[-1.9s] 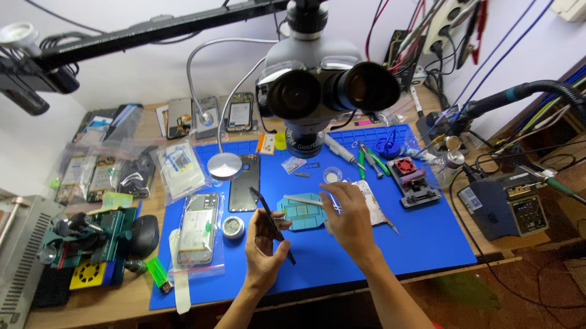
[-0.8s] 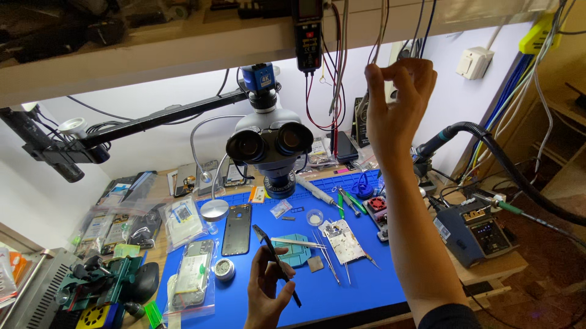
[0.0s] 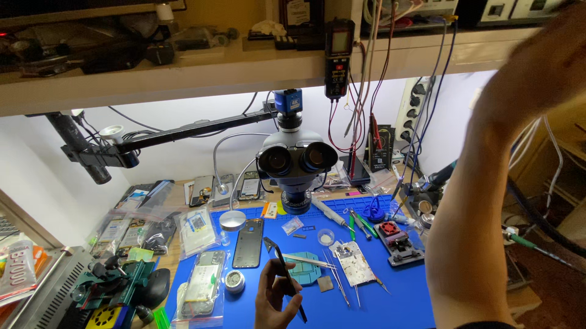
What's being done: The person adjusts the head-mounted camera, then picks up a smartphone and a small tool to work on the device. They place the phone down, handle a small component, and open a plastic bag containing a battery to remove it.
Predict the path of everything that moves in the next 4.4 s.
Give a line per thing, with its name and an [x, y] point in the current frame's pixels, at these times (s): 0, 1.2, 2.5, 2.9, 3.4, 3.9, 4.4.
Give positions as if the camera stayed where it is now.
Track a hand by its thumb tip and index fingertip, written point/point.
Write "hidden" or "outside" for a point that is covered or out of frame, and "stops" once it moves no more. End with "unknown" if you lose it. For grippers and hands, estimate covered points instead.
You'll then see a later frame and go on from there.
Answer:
black smartphone: [286, 277] [263, 267] [261, 266] [257, 263] [259, 265] [262, 265] [268, 264]
white charging cable: hidden [338, 244] [353, 233] [338, 224] [337, 224] [339, 222] [341, 221]
left hand: [300, 293]/[281, 259] [251, 266]/[272, 256] [263, 267]/[265, 256] [266, 261]/[256, 255] [272, 263]/[259, 261] [276, 265]/[260, 261] [276, 268]/[262, 259]
right hand: [583, 13]/[561, 21] [309, 287]/[305, 279] [296, 279]/[296, 274] [318, 287]/[330, 276] [320, 291]/[330, 282] [314, 291]/[327, 284] [316, 289]/[320, 281]

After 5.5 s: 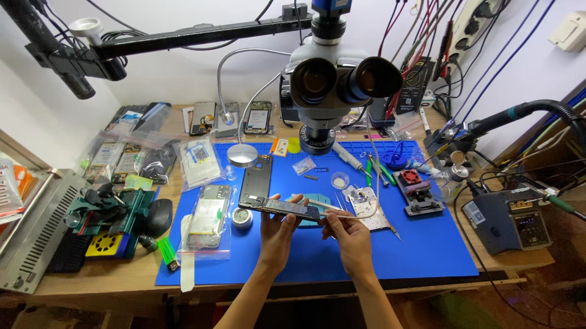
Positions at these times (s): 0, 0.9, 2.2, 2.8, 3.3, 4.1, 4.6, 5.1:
black smartphone: [282, 207] [298, 195] [294, 195] [289, 194] [290, 194] [295, 196] [318, 203] [320, 208]
white charging cable: [376, 174] [384, 170] [375, 169] [371, 169] [372, 169] [373, 155] [402, 168] [402, 171]
thin metal hand tool: hidden hidden hidden [351, 218] [384, 218] [404, 220] stops
left hand: [291, 217]/[281, 197] [289, 210]/[286, 199] [285, 209]/[282, 199] [282, 210]/[280, 200] [283, 210]/[281, 198] [292, 212]/[289, 199] [306, 228]/[295, 204] [294, 232]/[285, 205]
right hand: [331, 215]/[324, 213] [327, 213]/[324, 214] [327, 218]/[324, 213] [351, 231]/[355, 223] [391, 233]/[392, 232] [312, 219]/[323, 181] [335, 213]/[345, 192] [337, 217]/[344, 197]

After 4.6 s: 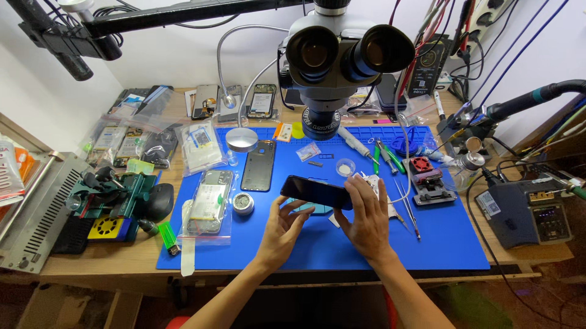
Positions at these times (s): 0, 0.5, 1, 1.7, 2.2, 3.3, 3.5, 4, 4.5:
white charging cable: [407, 155] [406, 159] [404, 160] [395, 149] [395, 145] stops
left hand: [304, 218]/[293, 192] [291, 221]/[283, 193] [288, 219]/[282, 192] [285, 217]/[280, 194] stops

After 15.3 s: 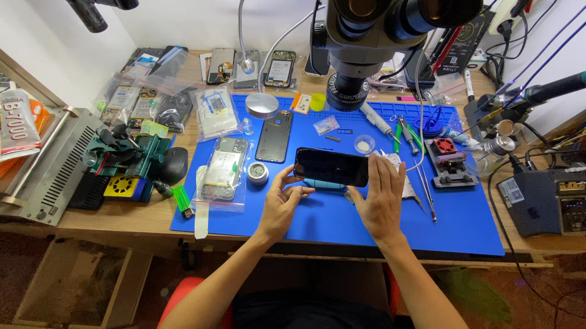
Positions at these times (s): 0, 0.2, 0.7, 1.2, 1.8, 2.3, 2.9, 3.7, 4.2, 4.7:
black smartphone: [331, 167] [331, 167] [332, 167] [334, 170] [338, 178] [336, 171] [385, 153] [375, 101] [364, 99] [360, 102]
white charging cable: [421, 123] [422, 124] [423, 123] [425, 124] [436, 118] [436, 107] [474, 79] [401, 62] hidden hidden
left hand: [299, 188]/[292, 165] [300, 188]/[292, 165] [299, 188]/[293, 165] [302, 186]/[296, 167] [296, 174]/[300, 184] [291, 178]/[309, 181] [327, 203]/[313, 179] [302, 187]/[296, 171] stops
right hand: [348, 183]/[369, 157] [348, 183]/[369, 157] [348, 182]/[371, 157] [351, 182]/[373, 157] [364, 177]/[377, 162] [362, 197]/[397, 189] [363, 167]/[397, 139] [364, 115]/[391, 80] [358, 120]/[374, 81] [356, 121]/[368, 83]

